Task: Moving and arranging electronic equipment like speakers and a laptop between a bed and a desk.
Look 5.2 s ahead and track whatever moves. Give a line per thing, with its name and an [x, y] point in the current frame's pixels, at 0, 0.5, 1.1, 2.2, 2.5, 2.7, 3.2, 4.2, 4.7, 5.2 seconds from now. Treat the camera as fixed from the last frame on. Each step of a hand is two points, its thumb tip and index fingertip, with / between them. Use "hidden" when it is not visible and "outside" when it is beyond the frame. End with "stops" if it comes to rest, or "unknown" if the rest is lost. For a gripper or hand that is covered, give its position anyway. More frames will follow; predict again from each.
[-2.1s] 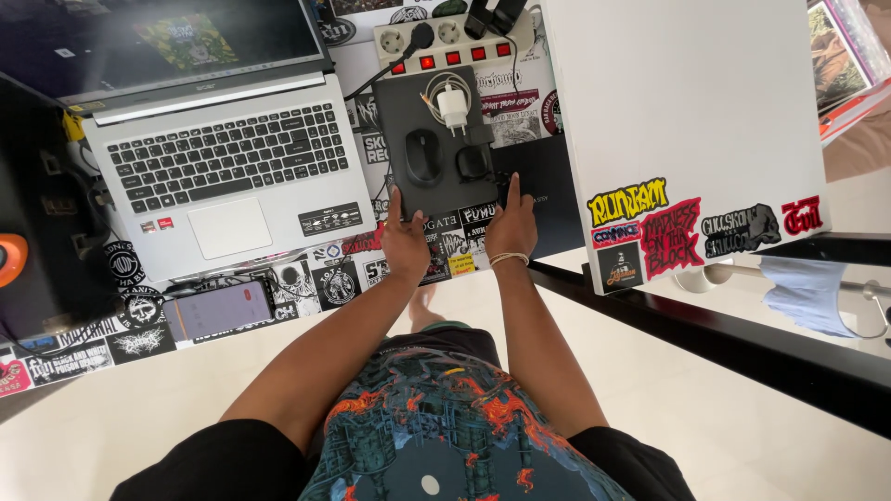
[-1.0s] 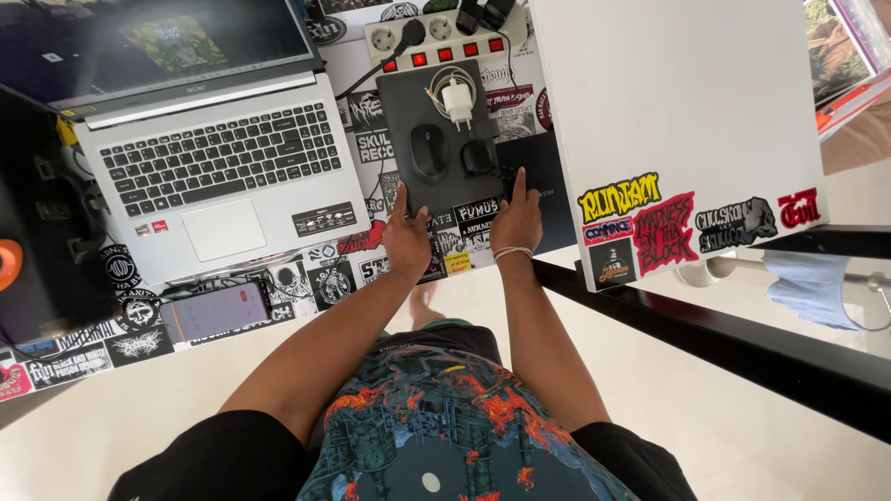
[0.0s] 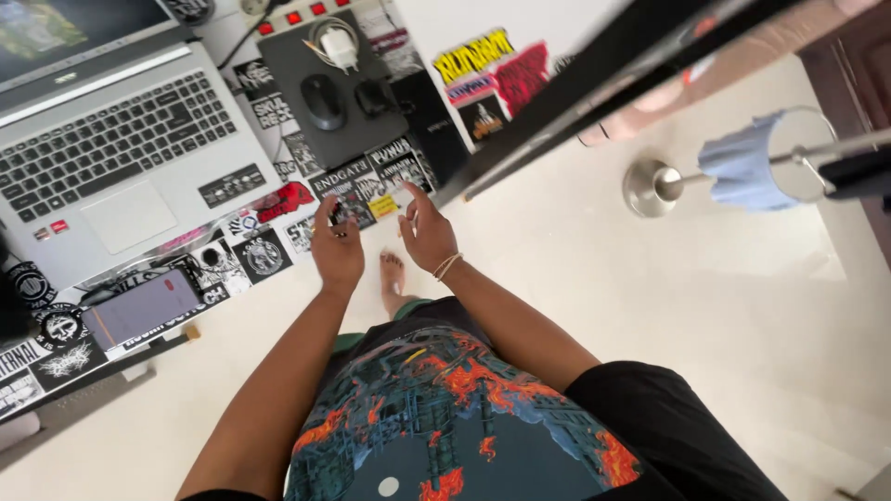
left hand: [353, 220]/[329, 192] [387, 297]/[383, 281] [455, 219]/[424, 196] [464, 200]/[436, 192] [465, 202]/[435, 191] [464, 203]/[435, 189] [434, 210]/[417, 190] [422, 196]/[410, 186] [419, 203]/[408, 208] [348, 197]/[307, 187]
right hand: [402, 223]/[406, 182] [472, 262]/[488, 235] [548, 164]/[582, 114] [554, 149]/[567, 106] [556, 150]/[566, 108] [555, 150]/[564, 109] [565, 148]/[561, 109] [566, 123]/[550, 108] [547, 144]/[541, 141] [455, 250]/[447, 245]

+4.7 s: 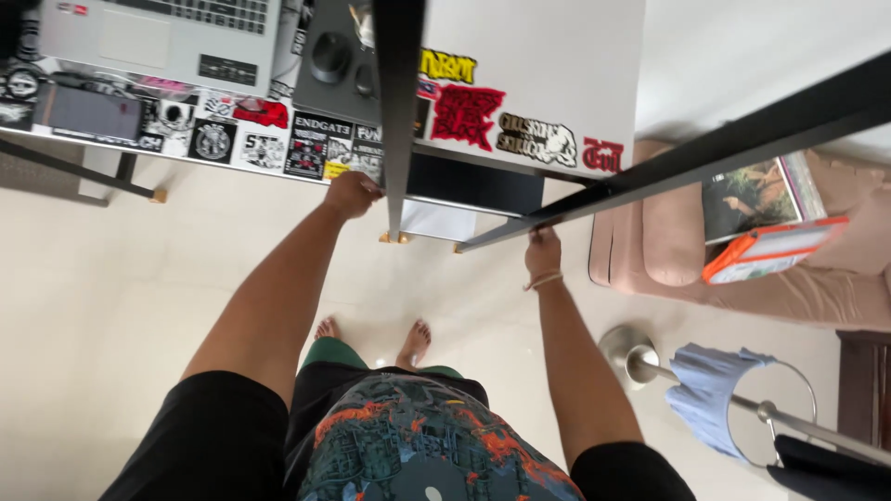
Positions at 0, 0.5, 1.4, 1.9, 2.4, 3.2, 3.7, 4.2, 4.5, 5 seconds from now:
left hand: [384, 196]/[374, 195] [324, 145]/[298, 114] [311, 141]/[294, 100] [314, 154]/[295, 113] [119, 290]/[82, 268] outside outside outside outside outside
right hand: [534, 231]/[531, 226] [378, 249]/[377, 241] [367, 158]/[396, 123] [365, 159]/[389, 125] [178, 279]/[145, 244] unknown

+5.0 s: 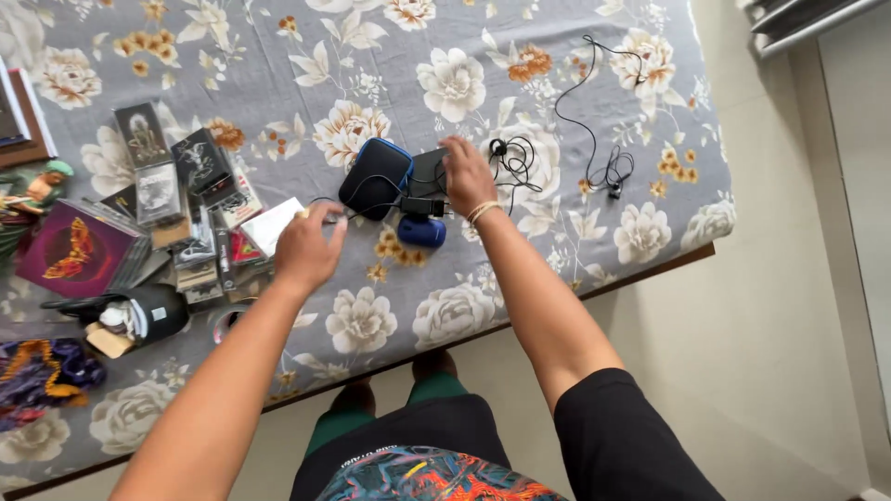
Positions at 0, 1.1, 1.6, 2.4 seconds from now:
black zip case with blue trim: [374, 178] [357, 155] [333, 232] [315, 385]
flat black external hard drive: [430, 173] [434, 180] [425, 147] [337, 341]
left hand: [345, 221]/[338, 208] [357, 140]/[329, 131] [336, 230]/[305, 205] [318, 389]/[266, 326]
right hand: [446, 161]/[441, 144] [449, 153]/[460, 158] [432, 156]/[444, 143] [380, 334]/[396, 315]

